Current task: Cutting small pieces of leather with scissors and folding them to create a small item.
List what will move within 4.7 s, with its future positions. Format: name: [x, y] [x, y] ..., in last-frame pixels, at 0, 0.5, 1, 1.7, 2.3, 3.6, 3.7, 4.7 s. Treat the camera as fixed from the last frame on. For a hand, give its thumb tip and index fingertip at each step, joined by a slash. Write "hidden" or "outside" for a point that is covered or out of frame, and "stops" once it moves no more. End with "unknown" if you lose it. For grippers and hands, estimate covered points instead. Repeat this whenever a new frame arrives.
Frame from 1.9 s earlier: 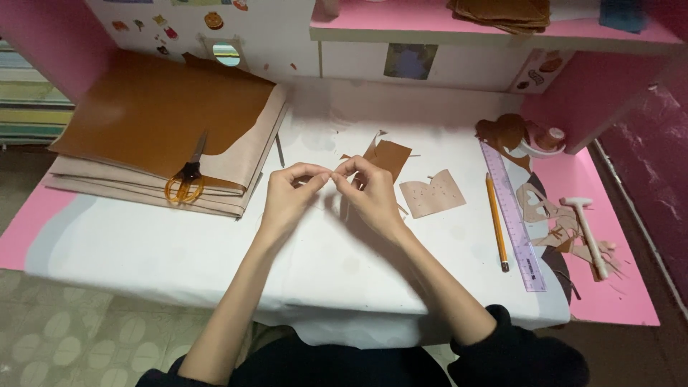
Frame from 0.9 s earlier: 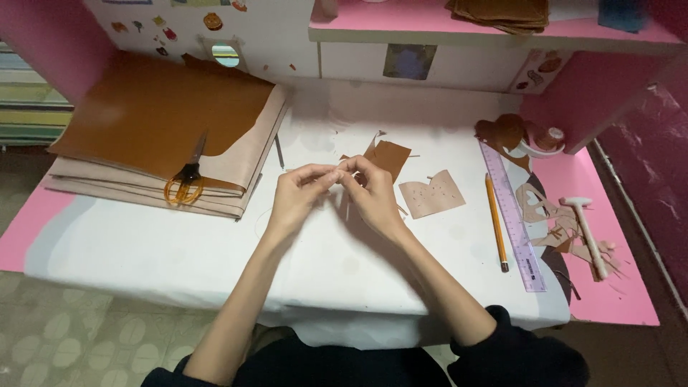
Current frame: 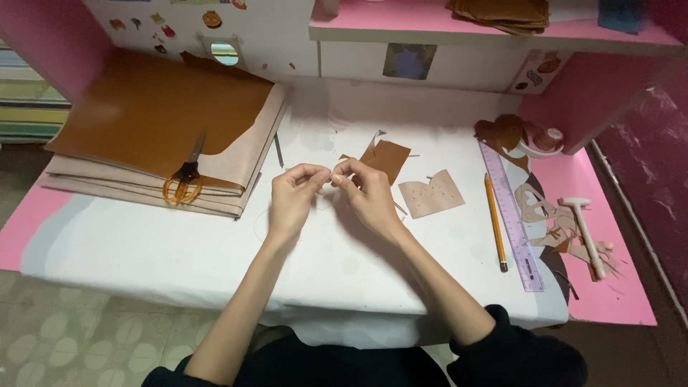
orange-handled scissors: [188, 172] [188, 172] [188, 172] [188, 172] [188, 172] [316, 198] [326, 202] [283, 188]
needle with thin thread: [330, 176] [323, 181] [307, 188] [331, 179] [324, 187] [341, 167] [349, 167] [349, 169]
left hand: [327, 173]/[329, 171] [313, 170]/[319, 172] [281, 157]/[285, 158] [322, 178]/[324, 176] [318, 183]/[326, 192] [331, 214]/[323, 206] [338, 218]/[329, 212] [287, 190]/[292, 192]
right hand: [334, 176]/[333, 179] [331, 184]/[329, 186] [333, 180]/[332, 183] [339, 171]/[337, 178] [326, 185]/[324, 181] [350, 159]/[346, 159] stops

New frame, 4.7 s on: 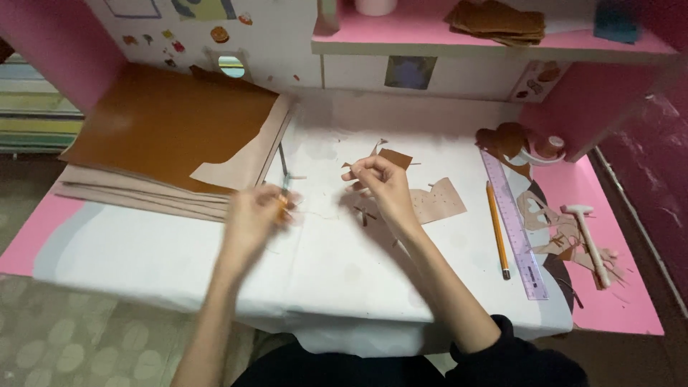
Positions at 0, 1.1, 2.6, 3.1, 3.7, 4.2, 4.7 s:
orange-handled scissors: [284, 196] [206, 164] stops
layered brown leather card holder: [397, 161] [397, 161] [397, 161] [397, 161] [397, 161] [376, 174] [373, 162]
needle with thin thread: [348, 176] hidden hidden hidden hidden hidden [366, 80]
left hand: [288, 197]/[293, 199] [317, 172]/[320, 186] [338, 108]/[350, 105] [372, 144]/[391, 154] [491, 317]/[485, 328] [276, 128]/[288, 125] [367, 86]/[370, 76]
right hand: [354, 169]/[350, 169] [334, 185]/[348, 160] [116, 270]/[185, 276] [293, 123]/[292, 135] [627, 55]/[575, 113] [389, 176]/[399, 156] [381, 162]/[386, 150]

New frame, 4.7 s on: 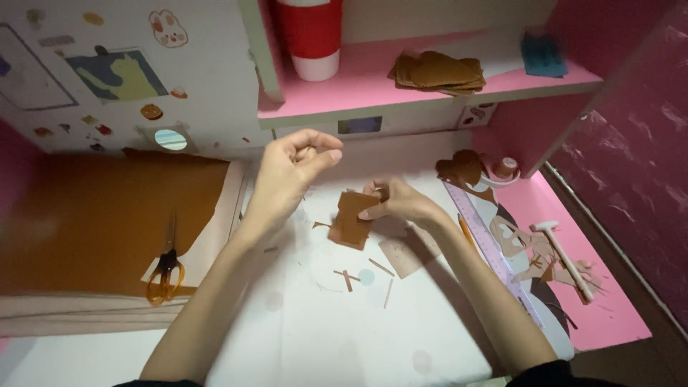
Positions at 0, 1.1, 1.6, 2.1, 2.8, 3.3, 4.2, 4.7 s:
layered brown leather card holder: [354, 219] [346, 120] [346, 118] [340, 109] [341, 109] [343, 110] [353, 113] [358, 112]
left hand: [341, 161]/[340, 149] [322, 142]/[325, 137] [326, 140]/[325, 133] [320, 134]/[318, 131] [320, 136]/[315, 139] [320, 141]/[315, 137] [327, 141]/[323, 140] [323, 140]/[319, 144]
right hand: [361, 218]/[363, 202] [366, 114]/[368, 108] [366, 113]/[368, 104] [356, 118]/[360, 104] [357, 123]/[359, 114] [358, 120]/[359, 110] [333, 134]/[344, 121] [326, 136]/[341, 115]

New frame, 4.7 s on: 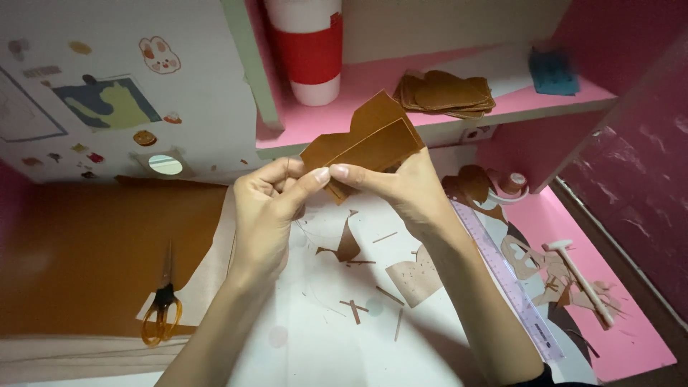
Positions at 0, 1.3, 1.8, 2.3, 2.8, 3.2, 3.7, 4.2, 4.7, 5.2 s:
layered brown leather card holder: [362, 144] [351, 141] [361, 139] [380, 130] [386, 127] [371, 134] [368, 136] [365, 136] [366, 144] [353, 154]
left hand: [325, 173]/[321, 176] [322, 169]/[317, 169] [325, 173]/[321, 173] [304, 169]/[327, 149] [321, 179]/[337, 150] [324, 184]/[338, 155] [326, 185]/[346, 151] [327, 185]/[343, 152] [318, 178]/[336, 157] [301, 191]/[319, 175]
right hand: [329, 171]/[343, 145] [361, 135]/[350, 137] [328, 166]/[337, 146] [346, 147]/[360, 127] [348, 143]/[364, 123] [349, 146]/[348, 145] [357, 157]/[361, 162] [359, 153]/[371, 158] [350, 158]/[346, 152] [333, 177]/[325, 162]

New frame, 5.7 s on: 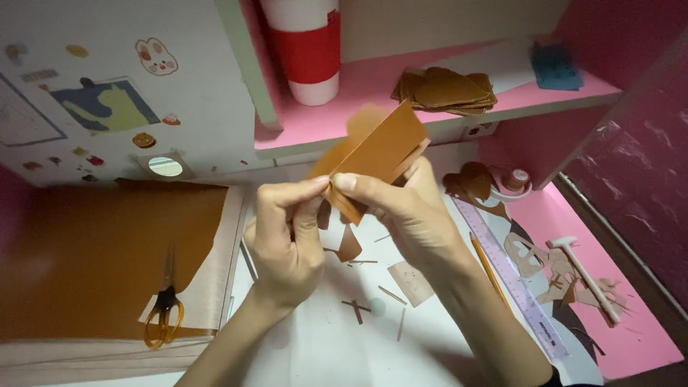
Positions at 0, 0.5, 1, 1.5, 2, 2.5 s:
layered brown leather card holder: [369, 154] [361, 155] [355, 143] [347, 145] [346, 146] [367, 130]
needle with thin thread: [326, 187] [327, 188] hidden hidden hidden [323, 169]
left hand: [309, 191]/[324, 181] [314, 190]/[327, 181] [226, 198]/[221, 170] [100, 232]/[105, 233] [79, 254]/[75, 265] [325, 175]/[320, 161]
right hand: [334, 182]/[344, 162] [337, 189]/[338, 170] [323, 177]/[330, 158] [323, 173]/[329, 156] [325, 176]/[330, 151] [335, 161]/[338, 153]

